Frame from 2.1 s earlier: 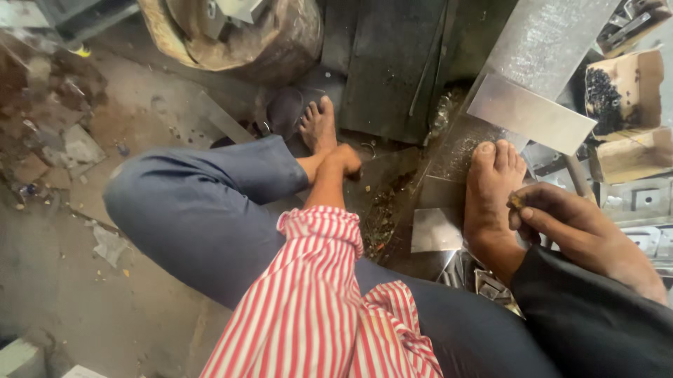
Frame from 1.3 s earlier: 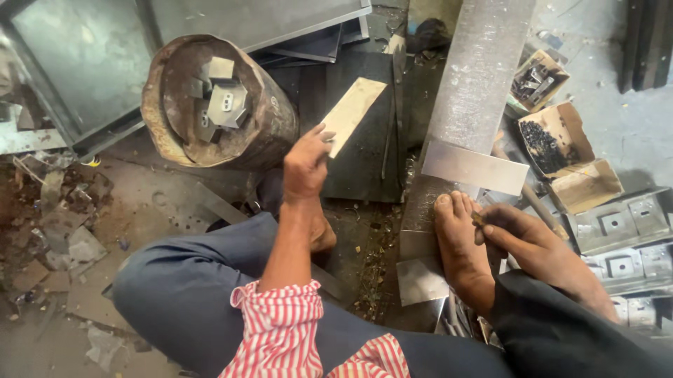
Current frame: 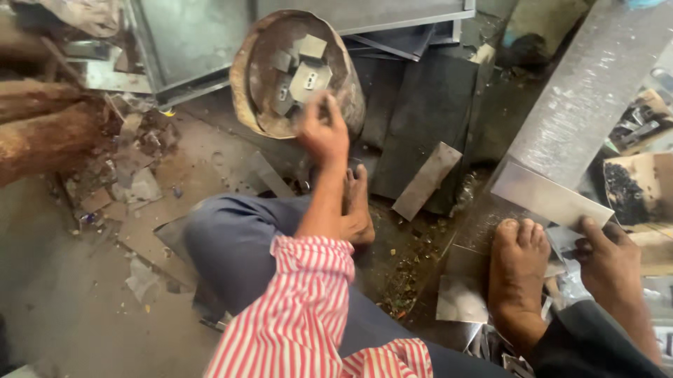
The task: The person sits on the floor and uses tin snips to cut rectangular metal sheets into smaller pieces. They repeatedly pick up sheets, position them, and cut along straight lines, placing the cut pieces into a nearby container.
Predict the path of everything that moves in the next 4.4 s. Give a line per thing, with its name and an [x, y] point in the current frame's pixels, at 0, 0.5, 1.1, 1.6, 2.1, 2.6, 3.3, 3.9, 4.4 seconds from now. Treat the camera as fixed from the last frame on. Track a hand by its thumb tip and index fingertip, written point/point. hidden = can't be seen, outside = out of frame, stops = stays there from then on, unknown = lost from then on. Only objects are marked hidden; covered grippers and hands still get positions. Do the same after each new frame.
shiny rectangular metal sheet: [552, 197] [556, 190] [539, 184] [539, 184] [533, 157] [531, 162] [524, 184] [516, 184] [517, 189]
bent slotted metal bracket: [309, 76] [315, 81] [471, 133] [514, 179] [486, 183] [477, 185] [476, 204] stops
small pointed metal scribe: hidden hidden [577, 163] hidden hidden hidden hidden hidden [504, 153]
left hand: [329, 98]/[326, 92] [307, 96]/[298, 91] [458, 158]/[458, 139] [472, 164]/[463, 158] [468, 152]/[470, 150] [477, 166]/[474, 155] [485, 191]/[479, 179] [492, 189]/[492, 184] [489, 186]/[491, 182]
right hand: [588, 219]/[585, 223] [591, 206]/[588, 207] [580, 181]/[578, 164] [525, 169]/[544, 139] [492, 174]/[507, 143] [485, 176]/[501, 147] [490, 183]/[498, 160] [492, 180]/[500, 155] [506, 161]/[504, 147]

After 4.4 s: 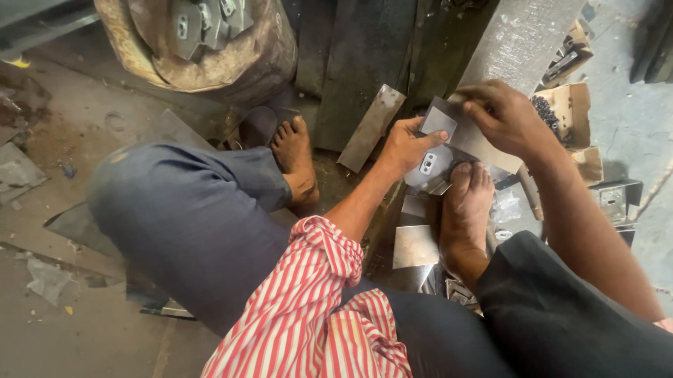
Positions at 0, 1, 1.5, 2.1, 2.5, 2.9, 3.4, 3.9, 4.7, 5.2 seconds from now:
shiny rectangular metal sheet: [475, 136] [479, 143] [475, 138] [474, 127] [483, 128] [487, 128] [480, 121] [485, 116] [518, 110] [518, 110]
bent slotted metal bracket: [431, 154] [433, 153] [432, 155] [432, 154] [431, 156] [432, 154] [435, 153] [496, 77] [544, 22] [544, 22]
bent slotted metal bracket: [184, 26] [184, 26] [184, 26] [184, 26] [184, 26] [184, 26] [184, 26] [184, 26] [184, 26] outside
small pointed metal scribe: [463, 99] [456, 106] [453, 109] [462, 124] [467, 133] hidden hidden hidden hidden [597, 96]
left hand: [445, 135]/[446, 130] [444, 137]/[443, 130] [443, 136]/[443, 130] [440, 135]/[441, 130] [441, 135]/[442, 129] [442, 133]/[442, 128] [413, 105]/[421, 113] [413, 101]/[422, 112] [247, 27]/[233, 16] [210, 24]/[196, 16]
right hand: [466, 107]/[462, 92] [445, 121]/[424, 115] [456, 108]/[454, 101] [470, 122]/[460, 115] [467, 142]/[468, 135] [471, 145]/[464, 136] [443, 148]/[458, 120] [518, 72]/[534, 42] [602, 92]/[607, 74] [612, 101]/[609, 98]

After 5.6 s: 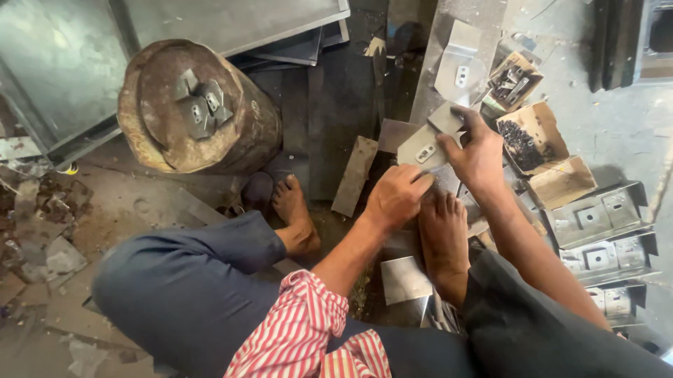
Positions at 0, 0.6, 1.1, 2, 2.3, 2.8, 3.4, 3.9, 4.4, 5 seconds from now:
shiny rectangular metal sheet: [421, 140] [414, 131] [404, 135] [399, 137] [395, 137] [402, 137] [391, 139] [392, 141] [395, 141] [388, 137]
bent slotted metal bracket: [429, 143] [418, 159] [406, 163] [411, 168] [408, 168] [412, 168] [415, 171] stops
small pointed metal scribe: hidden hidden hidden hidden hidden hidden [389, 143] [389, 147] [390, 143] [399, 133]
left hand: [424, 186]/[434, 176] [376, 133]/[380, 131] [398, 148]/[394, 143] [412, 154]/[406, 141] [411, 153]/[404, 140] [414, 154]/[410, 149] [415, 154]/[411, 143] [416, 155]/[415, 150] [416, 154]/[413, 155] [415, 151]/[410, 155]
right hand: [440, 136]/[459, 105] [423, 150]/[429, 123] [407, 152]/[412, 127] [418, 144]/[421, 120] [417, 144]/[417, 120] [437, 110]/[428, 94] [393, 139]/[385, 137] [399, 140]/[387, 141] [402, 130]/[386, 129] [397, 137]/[383, 139]

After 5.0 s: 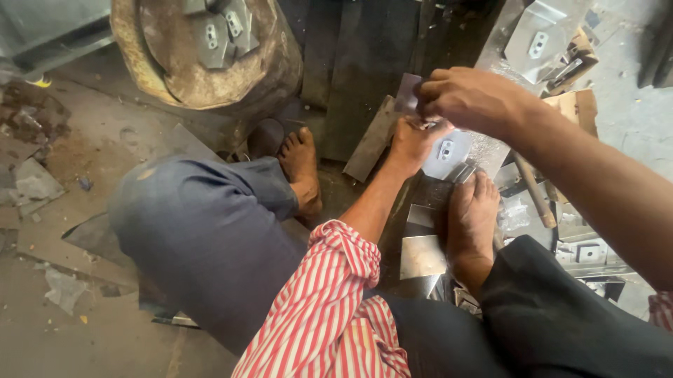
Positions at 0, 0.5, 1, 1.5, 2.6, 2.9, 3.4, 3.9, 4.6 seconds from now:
shiny rectangular metal sheet: [431, 105] [440, 103] [448, 103] [451, 105] [429, 83] [417, 72] [481, 114] [517, 122] [517, 122]
bent slotted metal bracket: [446, 146] [444, 141] [445, 142] [446, 141] [446, 147] [478, 106] [523, 67] stops
small pointed metal scribe: [444, 101] [454, 92] [461, 95] [478, 117] hidden hidden hidden hidden [554, 163]
left hand: [450, 125]/[442, 128] [450, 126]/[447, 120] [449, 127]/[435, 135] [449, 125]/[425, 139] [396, 91]/[396, 88] [377, 85]/[375, 80] [449, 125]/[437, 125] [397, 90]/[381, 95] [214, 39]/[183, 54]
right hand: [441, 106]/[423, 106] [458, 100]/[459, 92] [474, 97]/[467, 96] [476, 123]/[481, 119] [442, 139]/[456, 108] [492, 95]/[502, 71] [543, 54]/[575, 20] [559, 146]/[562, 141] [572, 161]/[566, 154]

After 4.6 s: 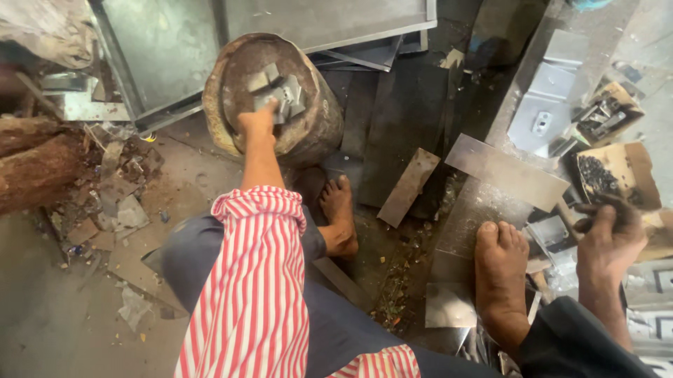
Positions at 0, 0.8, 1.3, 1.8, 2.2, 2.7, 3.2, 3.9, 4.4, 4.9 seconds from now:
shiny rectangular metal sheet: [507, 173] [507, 173] [455, 146] [441, 140] [440, 140] [436, 148] [427, 147] [426, 151] stops
bent slotted metal bracket: [269, 97] [520, 178] [477, 183] [467, 180] [462, 183] [457, 187] [453, 186] stops
left hand: [272, 103]/[249, 115] [461, 169]/[440, 166] [414, 146]/[415, 140] [432, 152]/[430, 146] [450, 170]/[446, 161] [459, 181]/[455, 171] stops
right hand: [605, 208]/[597, 200] [518, 175]/[542, 147] [469, 176]/[485, 147] [461, 174]/[479, 147] [463, 178]/[476, 153] [469, 179]/[479, 155] [465, 178]/[473, 151] [486, 178]/[491, 166] [471, 176]/[477, 166] [470, 175]/[473, 168]

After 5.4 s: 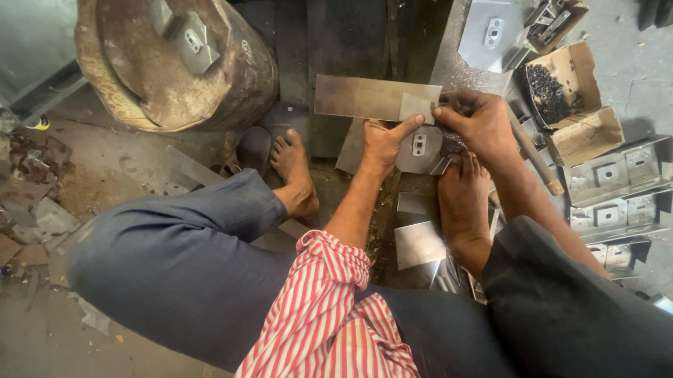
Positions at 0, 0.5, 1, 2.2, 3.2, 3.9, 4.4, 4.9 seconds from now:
small pointed metal scribe: hidden hidden hidden [413, 45] [433, 98] [446, 106] stops
right hand: [440, 110]/[439, 98] [439, 115]/[440, 104] [437, 116]/[439, 108] [417, 45]/[396, 55] [449, 95]/[431, 93] [450, 116]/[448, 106] stops

